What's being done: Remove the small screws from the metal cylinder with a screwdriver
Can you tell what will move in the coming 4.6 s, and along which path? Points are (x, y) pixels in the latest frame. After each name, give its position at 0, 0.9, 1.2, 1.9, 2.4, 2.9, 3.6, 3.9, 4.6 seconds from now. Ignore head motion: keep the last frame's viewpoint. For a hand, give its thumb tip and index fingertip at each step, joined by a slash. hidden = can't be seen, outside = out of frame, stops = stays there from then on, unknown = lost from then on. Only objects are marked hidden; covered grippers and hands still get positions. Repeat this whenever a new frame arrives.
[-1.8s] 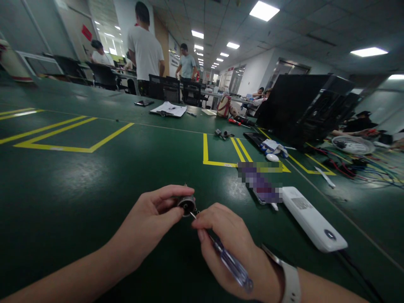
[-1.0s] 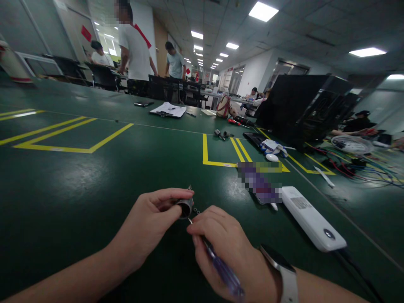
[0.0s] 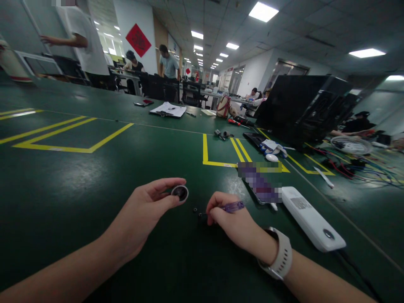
metal cylinder: (179, 194) (184, 204) (184, 205) (184, 206) (184, 206) (185, 207) (186, 203) stops
purple-handled screwdriver: (223, 210) (217, 244) (215, 251) (212, 255) (215, 255) (213, 254) (219, 238) (218, 222) (213, 240)
left hand: (186, 195)/(186, 181) (191, 204)/(192, 192) (190, 205)/(193, 193) (190, 205)/(193, 193) (190, 204)/(193, 193) (190, 205)/(194, 193) (191, 205)/(193, 191) (191, 203)/(192, 187) (190, 201)/(190, 188)
right hand: (214, 213)/(206, 216) (200, 230)/(190, 227) (200, 236)/(187, 233) (198, 240)/(186, 232) (200, 237)/(187, 232) (199, 235)/(186, 230) (203, 227)/(191, 223) (202, 216)/(191, 214) (200, 229)/(187, 222)

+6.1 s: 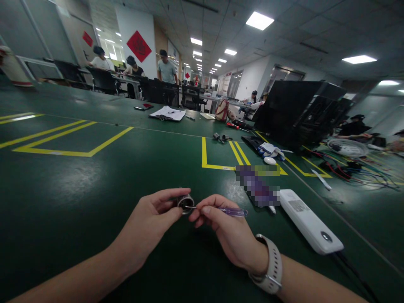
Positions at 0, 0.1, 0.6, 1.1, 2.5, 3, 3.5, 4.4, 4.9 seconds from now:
metal cylinder: (186, 204) (186, 203) (188, 202) (188, 199) (183, 208) (178, 191) (181, 194) (183, 204) (182, 206)
purple-handled screwdriver: (218, 210) (218, 211) (216, 226) (219, 207) (216, 232) (223, 206) (221, 217) (211, 243) (209, 247)
left hand: (186, 206)/(189, 191) (186, 206)/(188, 191) (191, 210)/(191, 193) (189, 204)/(188, 188) (186, 204)/(191, 194) (181, 189)/(182, 181) (185, 196)/(185, 181) (188, 206)/(188, 193) (188, 206)/(188, 196)
right hand: (203, 208)/(198, 209) (203, 209)/(198, 210) (200, 221)/(190, 221) (206, 204)/(202, 202) (200, 224)/(189, 223) (211, 207)/(207, 209) (209, 217)/(202, 224) (199, 232)/(188, 227) (198, 234)/(187, 232)

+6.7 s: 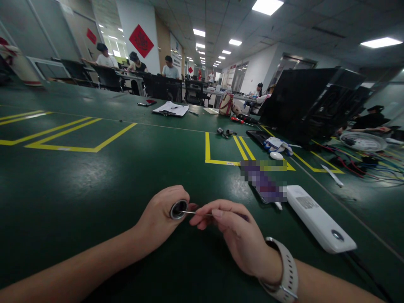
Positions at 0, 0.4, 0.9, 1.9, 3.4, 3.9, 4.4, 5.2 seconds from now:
metal cylinder: (179, 210) (182, 216) (190, 203) (187, 195) stops
purple-handled screwdriver: (213, 215) (222, 223) (223, 216) (216, 200) (217, 206) (216, 199) (215, 198) (219, 201)
left hand: (191, 205)/(183, 217) (191, 208)/(184, 220) (195, 202)/(192, 208) (192, 193)/(189, 199) stops
right hand: (213, 213)/(198, 216) (212, 222)/(197, 228) (215, 213)/(203, 218) (221, 196)/(210, 199) (208, 206)/(201, 207) (215, 196)/(209, 198) (219, 195)/(214, 200) (217, 198)/(212, 202)

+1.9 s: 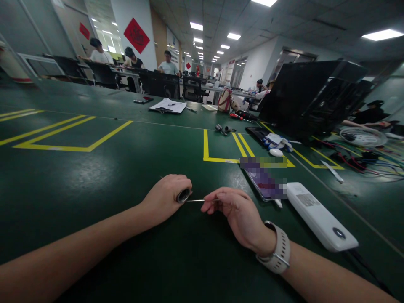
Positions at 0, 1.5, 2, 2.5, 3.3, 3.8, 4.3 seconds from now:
purple-handled screwdriver: (213, 200) (214, 208) (213, 200) (212, 198) (216, 202) (217, 204) (221, 204)
right hand: (218, 196)/(207, 200) (205, 207)/(197, 208) (212, 197)/(205, 199) (216, 195)/(211, 201) (214, 198)/(209, 204) (212, 202)/(207, 209) (213, 201)/(207, 208)

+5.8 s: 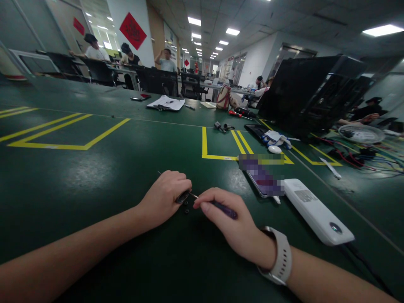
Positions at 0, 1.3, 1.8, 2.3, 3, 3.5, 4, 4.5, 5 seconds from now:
metal cylinder: (183, 197) (183, 194) (182, 192) (174, 179) (175, 177) (175, 180) (174, 183) (172, 190) (170, 193)
purple-handled screwdriver: (213, 205) (215, 194) (214, 194) (226, 187) (218, 174) (219, 178) (217, 196) (207, 217) (205, 223)
small dark ring-shaped screw: hidden hidden hidden (194, 182) (194, 182) (199, 190) (179, 184) hidden hidden
left hand: (187, 191)/(184, 200) (185, 191)/(186, 197) (182, 188)/(182, 194) (188, 184)/(178, 177) (175, 182)/(179, 165) (174, 185)/(178, 171) (176, 189)/(180, 174) (177, 192)/(179, 181) (174, 192)/(177, 182)
right hand: (204, 207)/(194, 209) (211, 192)/(203, 195) (214, 191)/(208, 195) (220, 178)/(220, 190) (208, 165)/(205, 177) (206, 172)/(205, 185) (203, 183)/(195, 198) (187, 210)/(180, 217) (186, 211)/(179, 221)

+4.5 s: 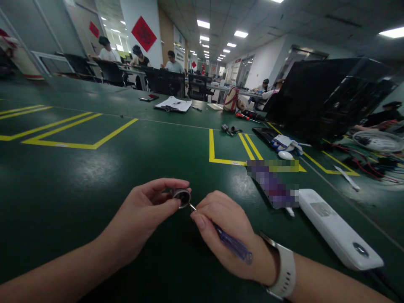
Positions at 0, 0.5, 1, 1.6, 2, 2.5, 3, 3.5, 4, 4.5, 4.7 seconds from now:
metal cylinder: (181, 198) (179, 201) (180, 190) (181, 188) (185, 199) (181, 203) (181, 194) (183, 195) (187, 200) (184, 206) (184, 205)
purple-handled screwdriver: (220, 232) (218, 239) (222, 200) (231, 214) (221, 226) (219, 231) (222, 202) (222, 210) (224, 227) (218, 241) (216, 241)
small dark ring-shaped screw: (194, 210) (194, 210) (194, 210) (193, 196) hidden hidden hidden hidden hidden hidden hidden
left hand: (187, 200)/(188, 187) (183, 199)/(186, 189) (187, 193)/(185, 181) (186, 192)/(184, 178) (190, 201)/(193, 190) (188, 199)/(193, 192) (188, 197)/(187, 183) (188, 197)/(188, 185) (190, 200)/(194, 186) (187, 202)/(196, 194) (187, 202)/(196, 194)
right hand: (198, 222)/(190, 230) (198, 224)/(189, 235) (208, 186)/(205, 204) (214, 197)/(206, 215) (202, 217)/(195, 221) (201, 218)/(195, 228) (207, 190)/(207, 211) (205, 195)/(206, 220) (203, 217)/(197, 227) (198, 230)/(189, 236) (197, 229)/(188, 236)

